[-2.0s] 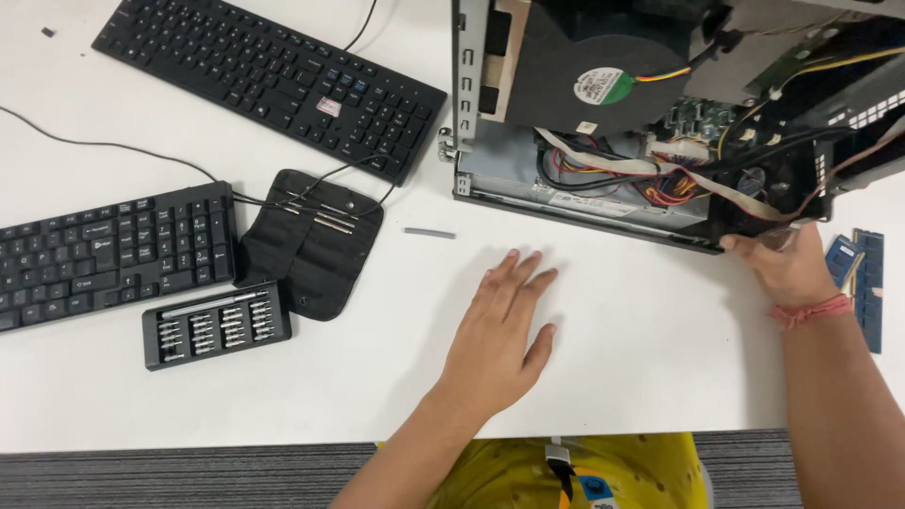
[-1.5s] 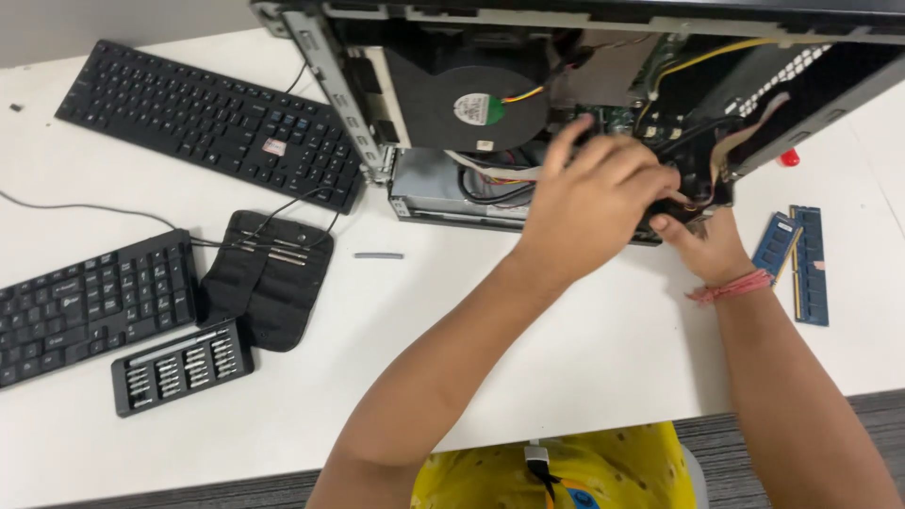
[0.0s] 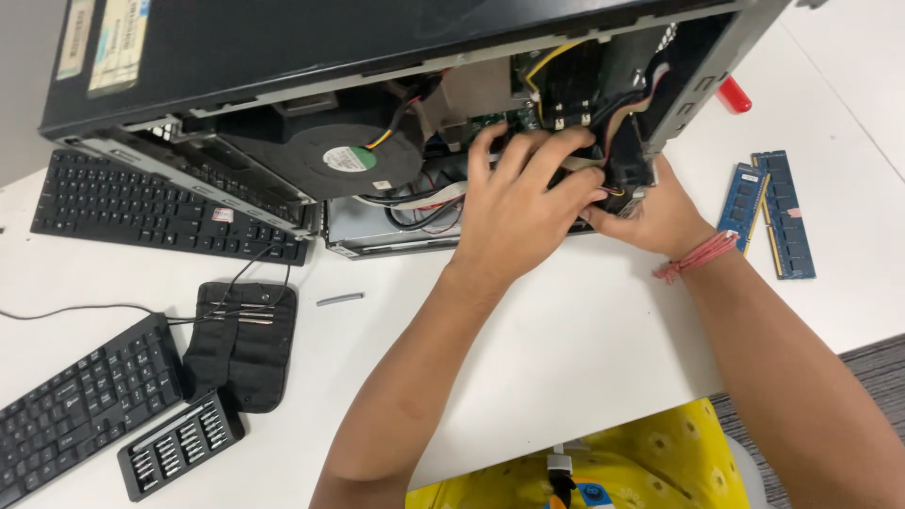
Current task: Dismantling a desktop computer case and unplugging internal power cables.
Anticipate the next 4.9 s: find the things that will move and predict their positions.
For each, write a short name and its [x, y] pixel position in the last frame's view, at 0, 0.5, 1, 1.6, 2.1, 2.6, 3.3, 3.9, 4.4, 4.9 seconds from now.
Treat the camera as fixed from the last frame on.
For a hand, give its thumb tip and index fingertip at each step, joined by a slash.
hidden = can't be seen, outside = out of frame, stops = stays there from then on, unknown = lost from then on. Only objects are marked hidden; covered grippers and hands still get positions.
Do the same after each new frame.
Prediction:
black desktop computer case: [452, 106] [451, 100] [453, 99] [467, 111] [482, 149] [477, 161] [467, 171] [467, 178] [455, 195] [458, 183]
left hand: [599, 191]/[588, 179] [604, 197]/[592, 179] [623, 202]/[605, 183] [614, 287]/[601, 260] [601, 295]/[573, 265] [585, 287]/[570, 265] [588, 292]/[578, 266] [612, 310]/[583, 278] [606, 325]/[574, 294] [607, 320]/[576, 288]
right hand: [584, 214]/[588, 142] [578, 222]/[592, 164] [580, 222]/[591, 161] [593, 283]/[681, 153] [645, 291]/[664, 183] [651, 263]/[649, 210] [648, 268]/[648, 223] [635, 287]/[650, 217] [628, 307]/[652, 220] [637, 302]/[678, 200]

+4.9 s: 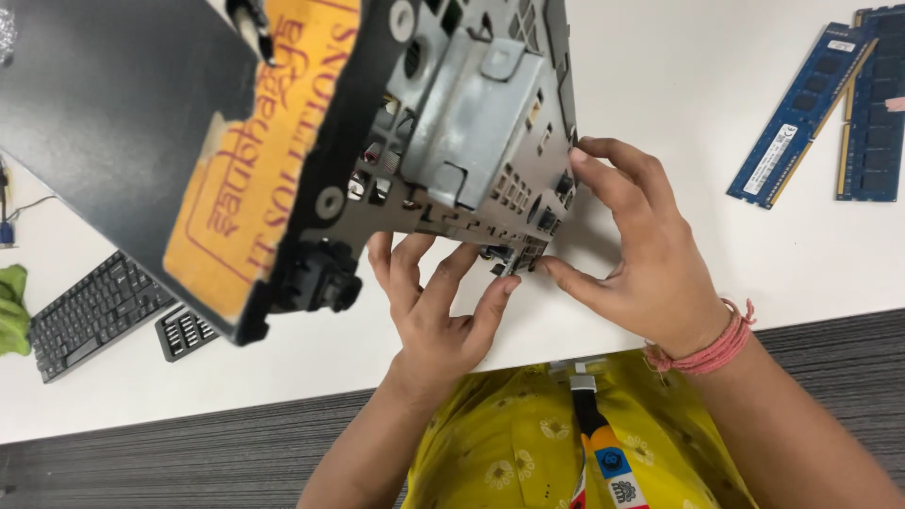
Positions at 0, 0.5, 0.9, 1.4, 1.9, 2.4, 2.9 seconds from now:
black desktop computer case: [297, 141] [355, 104] [366, 73] [408, 87] [344, 93] [322, 97] [341, 91]
left hand: [513, 281]/[476, 246] [476, 283]/[457, 264] [403, 283]/[408, 269] [376, 276]/[384, 268] [381, 272]/[392, 261] [418, 265]/[382, 230] [419, 259]/[391, 231]
right hand: [545, 265]/[587, 145] [554, 246]/[573, 196] [539, 253]/[596, 187] [541, 268]/[625, 174] [518, 266]/[574, 196] [514, 280]/[567, 220] [518, 270]/[578, 204]

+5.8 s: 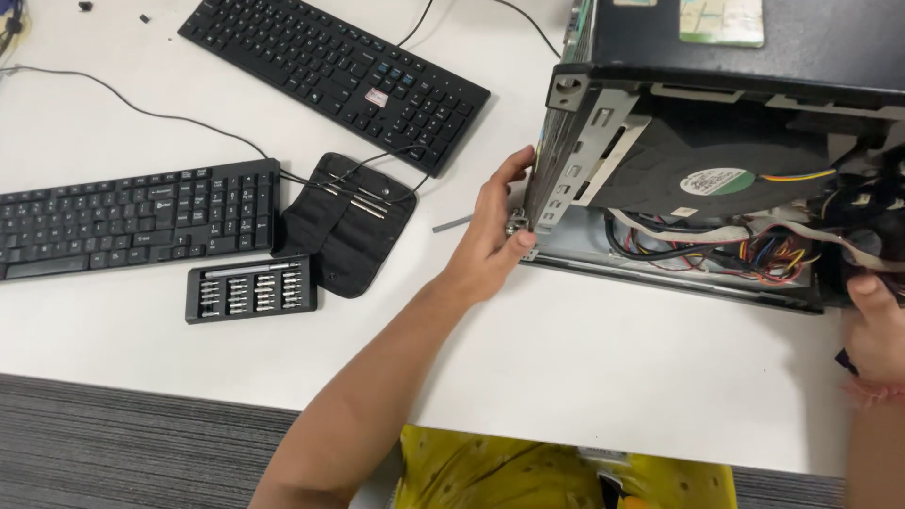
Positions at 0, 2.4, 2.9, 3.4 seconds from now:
black desktop computer case: [728, 163] [697, 260] [703, 269] [707, 263]
left hand: [531, 238]/[519, 159] [532, 263]/[533, 263] [527, 260]/[536, 267] [513, 264]/[522, 260]

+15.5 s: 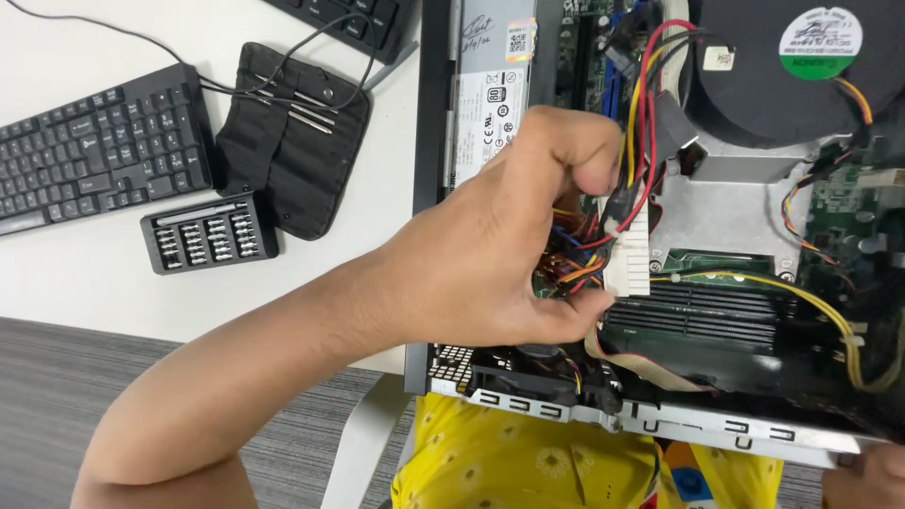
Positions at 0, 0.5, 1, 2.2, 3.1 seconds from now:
white power connector with multicolored wires: [628, 247] [618, 261] [600, 264] [515, 277] [481, 235]
yellow and black power cable: [799, 293] [799, 293] [799, 293] hidden [762, 243]
left hand: [600, 291]/[587, 164] [584, 294]/[586, 137] [653, 292]/[627, 153] [535, 310]/[525, 171] [503, 279]/[458, 147]

